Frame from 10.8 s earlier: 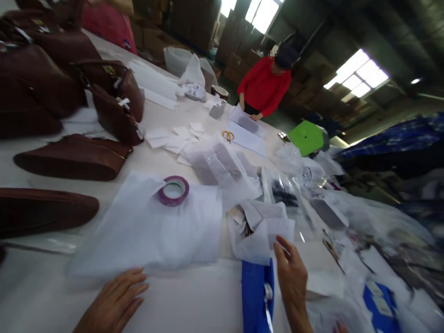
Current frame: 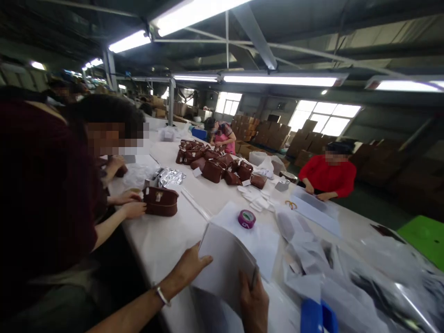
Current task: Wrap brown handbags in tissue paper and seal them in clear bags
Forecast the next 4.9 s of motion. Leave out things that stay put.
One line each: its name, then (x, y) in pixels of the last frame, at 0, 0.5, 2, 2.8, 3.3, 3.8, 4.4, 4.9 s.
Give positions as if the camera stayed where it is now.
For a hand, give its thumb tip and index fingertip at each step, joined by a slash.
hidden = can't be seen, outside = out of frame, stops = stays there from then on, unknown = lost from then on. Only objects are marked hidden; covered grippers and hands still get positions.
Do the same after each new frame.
stack of white paper sheets: (226, 264) (224, 223) (206, 206) stops
brown cardboard piece: hidden hidden hidden hidden (255, 215) (237, 266) (226, 259) (230, 261)
left hand: (210, 259)/(211, 250) (214, 212)/(215, 208) (198, 208)/(203, 207) (199, 201)/(200, 204) (235, 237)/(235, 237) (222, 264)/(221, 258) (222, 266)/(226, 257) (221, 236)/(225, 227)
right hand: (242, 269)/(243, 263) (230, 217)/(231, 212) (209, 215)/(208, 207) (206, 205)/(206, 207) (265, 218)/(264, 222) (245, 269)/(242, 272) (229, 264)/(230, 274) (238, 253)/(235, 258)

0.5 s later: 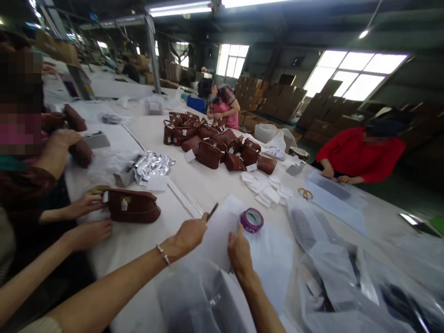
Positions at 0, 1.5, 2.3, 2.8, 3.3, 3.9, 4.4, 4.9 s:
stack of white paper sheets: (222, 231) (202, 199) stops
brown cardboard piece: hidden hidden hidden (268, 233) (239, 296) (223, 288) (229, 292) (223, 289)
left hand: (205, 226)/(208, 217) (190, 206)/(195, 204) (189, 200)/(191, 203) (237, 275)/(236, 268) (215, 324)/(216, 296) (216, 321)/(223, 292) (217, 254)/(223, 238) (196, 206)/(202, 205)
right hand: (229, 232)/(231, 222) (204, 215)/(203, 203) (198, 205)/(198, 206) (284, 240)/(280, 244) (249, 301)/(245, 306) (228, 295)/(228, 312) (241, 281)/(236, 281) (236, 282)/(233, 277)

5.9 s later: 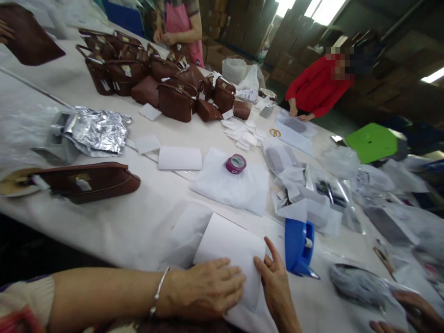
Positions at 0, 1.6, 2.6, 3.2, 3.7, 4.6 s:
purple tape roll: (236, 164) (236, 164) (236, 164) (235, 144) (232, 148) (245, 146)
stack of white tissue sheets: (232, 183) (232, 183) (232, 183) (225, 166) (230, 169) (234, 155)
brown cardboard piece: hidden (235, 206) hidden hidden (224, 196) (224, 196)
single white paper sheet: (229, 254) (223, 217) hidden hidden (211, 209) (211, 209)
right hand: (256, 254)/(264, 238) (244, 211)/(239, 211) (242, 170)/(252, 155) (234, 152)/(234, 149) (231, 155)/(233, 154) (243, 151)/(244, 149)

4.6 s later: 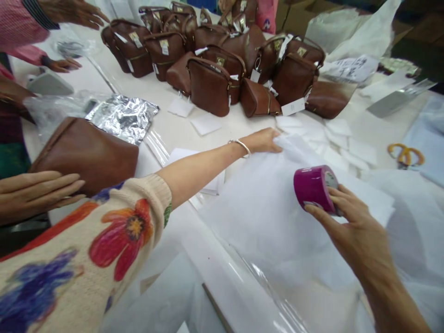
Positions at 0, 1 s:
purple tape roll: (316, 190) (279, 141)
stack of white tissue sheets: (281, 208) (284, 148)
left hand: (279, 151)/(279, 151) (267, 117)/(264, 108)
right hand: (309, 204)/(311, 195) (270, 151)/(271, 149)

